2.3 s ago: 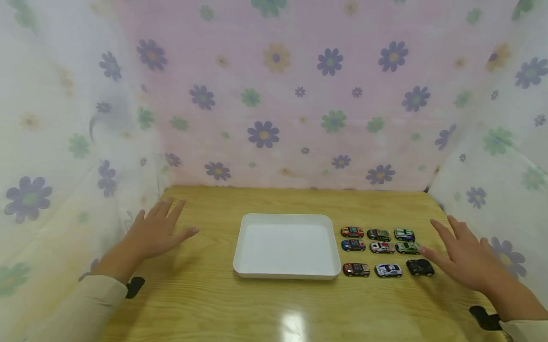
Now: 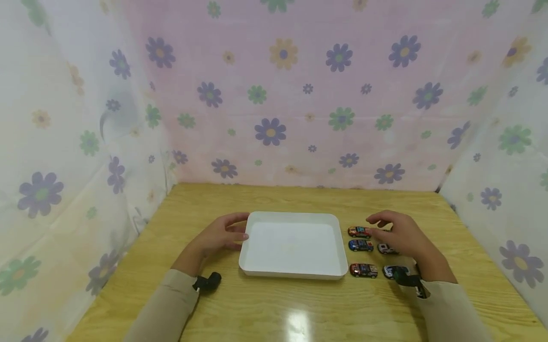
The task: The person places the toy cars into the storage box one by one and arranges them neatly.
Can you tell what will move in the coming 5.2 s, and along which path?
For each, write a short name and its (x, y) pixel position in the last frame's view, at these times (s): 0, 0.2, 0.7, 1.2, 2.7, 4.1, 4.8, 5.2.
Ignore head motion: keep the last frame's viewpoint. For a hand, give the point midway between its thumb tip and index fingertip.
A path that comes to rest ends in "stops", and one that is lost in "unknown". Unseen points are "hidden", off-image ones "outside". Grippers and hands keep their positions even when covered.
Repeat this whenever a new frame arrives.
orange and red toy car: (360, 232) (360, 232) (360, 232) (360, 232) (357, 232) (354, 220) (337, 213) (327, 213)
right hand: (362, 226) (360, 223) (358, 223) (356, 226) (353, 232) (350, 219) (333, 214) (324, 214)

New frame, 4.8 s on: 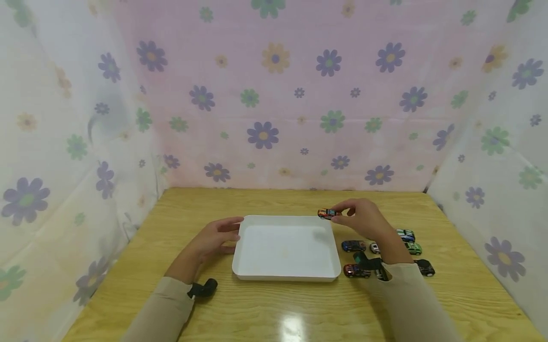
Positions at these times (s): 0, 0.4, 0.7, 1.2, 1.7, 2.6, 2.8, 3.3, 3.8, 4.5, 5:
orange and red toy car: (330, 214) (320, 214) (313, 212) (300, 218) (289, 222) (275, 226) (273, 227) (264, 228) (262, 230) stops
right hand: (326, 215) (317, 215) (310, 213) (297, 218) (285, 223) (270, 226) (269, 227) (260, 229) (258, 231) stops

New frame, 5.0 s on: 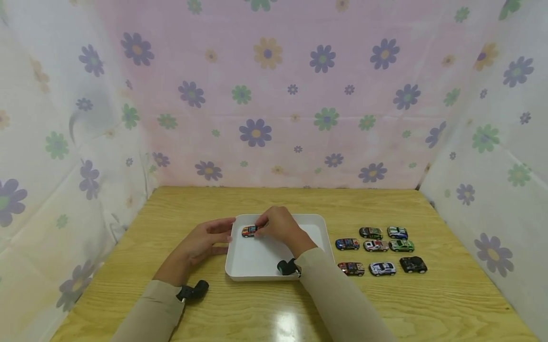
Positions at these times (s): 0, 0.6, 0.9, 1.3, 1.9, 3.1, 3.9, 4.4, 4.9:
right hand: (249, 231) (249, 233) (250, 232) (252, 230) (263, 223) (314, 222) (333, 230) (344, 232) (351, 235)

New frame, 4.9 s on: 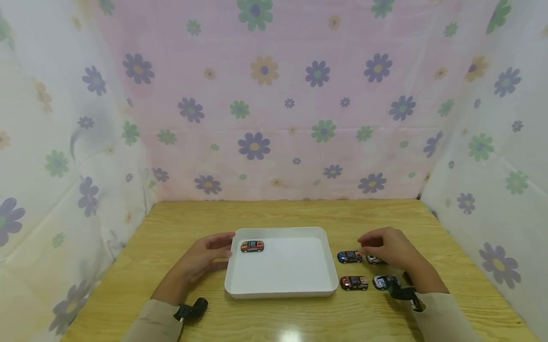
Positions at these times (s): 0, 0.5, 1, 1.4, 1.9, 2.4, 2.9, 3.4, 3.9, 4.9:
right hand: (353, 245) (354, 248) (351, 250) (349, 253) (350, 255) (349, 256) (349, 257) (348, 257) (349, 254) (350, 247)

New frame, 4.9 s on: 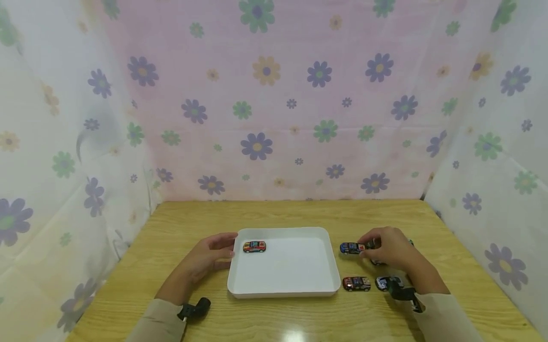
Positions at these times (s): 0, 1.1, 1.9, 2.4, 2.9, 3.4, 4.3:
blue toy car with orange rear: (352, 248) (336, 238) (318, 240) (307, 244) (297, 247) (288, 248) (274, 252)
right hand: (353, 248) (338, 241) (318, 242) (307, 244) (298, 247) (289, 249) (274, 253)

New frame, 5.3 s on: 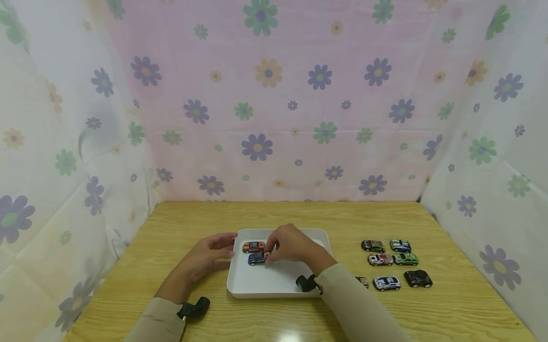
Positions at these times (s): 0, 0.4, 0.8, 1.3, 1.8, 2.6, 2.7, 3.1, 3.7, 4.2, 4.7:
right hand: (260, 259) (257, 261) (256, 264) (254, 264) (256, 259) (264, 253) (268, 253) (286, 252) (306, 247) (325, 252) (342, 263)

